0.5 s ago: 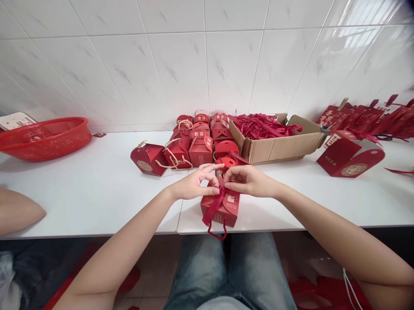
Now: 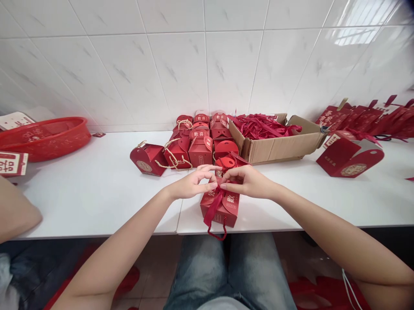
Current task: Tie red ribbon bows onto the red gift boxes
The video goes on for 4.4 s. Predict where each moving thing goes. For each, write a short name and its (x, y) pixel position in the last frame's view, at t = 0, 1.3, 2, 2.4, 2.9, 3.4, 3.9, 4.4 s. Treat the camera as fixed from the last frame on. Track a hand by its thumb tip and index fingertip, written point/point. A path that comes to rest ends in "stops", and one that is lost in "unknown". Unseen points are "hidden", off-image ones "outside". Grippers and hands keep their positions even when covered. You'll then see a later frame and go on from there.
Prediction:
left hand: (218, 185)/(213, 191) (224, 193)/(213, 187) (219, 187)/(209, 184) (225, 188)/(211, 184) (226, 187)/(210, 185) (225, 188)/(209, 187) (227, 191)/(214, 191) (223, 185)/(210, 188)
right hand: (221, 188)/(222, 190) (234, 188)/(221, 187) (228, 195)/(228, 188) (225, 180)/(224, 180) (227, 181)/(230, 181) (225, 183)/(229, 185) (222, 180)/(229, 184) (222, 176)/(229, 176)

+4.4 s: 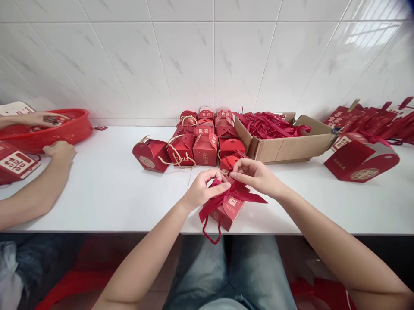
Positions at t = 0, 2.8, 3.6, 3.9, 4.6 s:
red gift box with bow and cord handle: (225, 208) outside stops
shiny red gift box with rounded flaps: (360, 158) (360, 158) (318, 191) (298, 213) (246, 206)
left hand: (230, 185)/(216, 188) (208, 206)/(208, 205) (209, 206)/(209, 205) (209, 209)/(210, 205) (233, 241)/(227, 197)
right hand: (230, 176)/(236, 177) (350, 176)/outside (303, 207)/(374, 189) (277, 232)/(358, 229) (239, 236)/(265, 204)

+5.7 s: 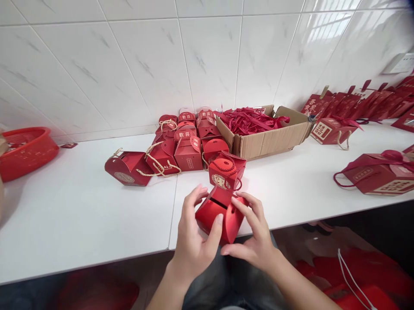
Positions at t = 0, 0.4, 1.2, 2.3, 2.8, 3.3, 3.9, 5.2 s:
shiny red gift box with rounded flaps: (221, 215) (222, 219) (221, 230) (217, 214) (218, 211) (217, 211) (224, 212) (225, 191)
small red box with scalloped top and gold emblem: (227, 171) (227, 171) (200, 182) (155, 179) stops
red satin ribbon: hidden hidden hidden hidden (294, 179) (327, 254) (269, 231) (262, 220)
left hand: (216, 215)/(204, 187) (219, 231)/(212, 208) (210, 241)/(214, 218) (210, 220)/(207, 201) (213, 220)/(208, 201) (215, 226)/(210, 200) (228, 247)/(217, 201) (227, 188)/(220, 181)
right hand: (222, 254)/(234, 200) (240, 227)/(231, 209) (205, 191)/(207, 160) unknown

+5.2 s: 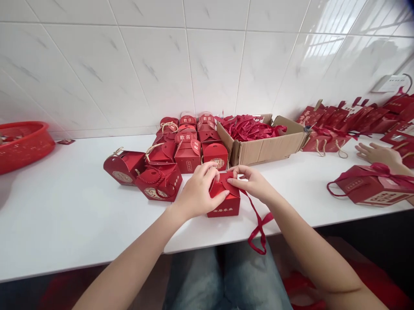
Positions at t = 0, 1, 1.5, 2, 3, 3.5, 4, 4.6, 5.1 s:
shiny red gift box with rounded flaps: (223, 195) (218, 190) (216, 190) (215, 187) stops
red satin ribbon: (259, 226) (254, 200) (253, 199) (253, 204) (253, 204) (253, 204) (253, 204) (251, 204) (250, 197)
left hand: (226, 192)/(219, 186) (216, 176)/(220, 181) (219, 172)/(223, 181) (218, 157)/(216, 161) (205, 145)/(202, 127) (205, 145)/(195, 117) (214, 164)/(214, 168) (224, 169)/(221, 175) (216, 157)/(215, 162)
right hand: (228, 181)/(235, 180) (227, 179)/(223, 175) (229, 176)/(226, 174) (225, 151)/(221, 142) (253, 136)/(249, 121) (257, 121)/(257, 112) (250, 121)/(250, 127) (225, 166)/(224, 173) (230, 176)/(230, 176)

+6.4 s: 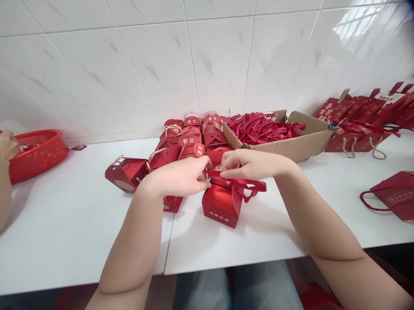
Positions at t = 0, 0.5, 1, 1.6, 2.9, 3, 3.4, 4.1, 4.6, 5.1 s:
red satin ribbon: (245, 186) (240, 188) (240, 189) (241, 189) (242, 190) (242, 189) (200, 177) (204, 185) (206, 192) (195, 196)
left hand: (212, 184)/(207, 178) (208, 183)/(207, 178) (205, 185)/(204, 179) (207, 183)/(201, 184) (205, 178)/(200, 182) (204, 173)/(198, 177) (152, 123)/(150, 126) (144, 133)/(143, 116) (159, 133)/(159, 120) (168, 97)/(158, 76)

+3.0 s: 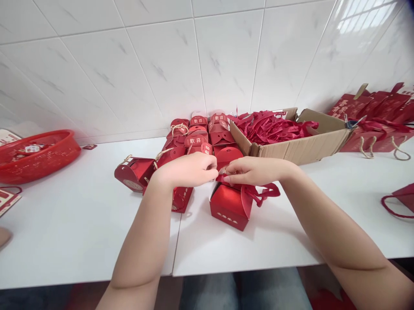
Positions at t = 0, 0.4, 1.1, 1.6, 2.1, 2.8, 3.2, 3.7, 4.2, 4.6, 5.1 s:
red satin ribbon: (254, 190) (218, 176) (219, 183) (223, 190) (221, 190) (232, 190) (234, 192) (235, 162) (240, 143) (252, 143) (239, 143)
left hand: (213, 173)/(206, 177) (161, 122)/(160, 125) (155, 132)/(154, 114) (170, 132)/(170, 118) (181, 94)/(170, 72) (223, 68)/(217, 65) (224, 66)/(214, 67) (273, 73)/(262, 72) (273, 74)/(247, 79) (252, 116)/(250, 135) (234, 108)/(240, 117)
right hand: (225, 180)/(240, 184) (277, 225)/(280, 231) (285, 185)/(280, 183) (294, 162)/(302, 164) (264, 127)/(266, 121) (261, 100)/(254, 115) (270, 97)/(263, 100) (249, 104)/(241, 106) (249, 92)/(241, 105) (252, 93)/(254, 113) (260, 124)/(248, 135)

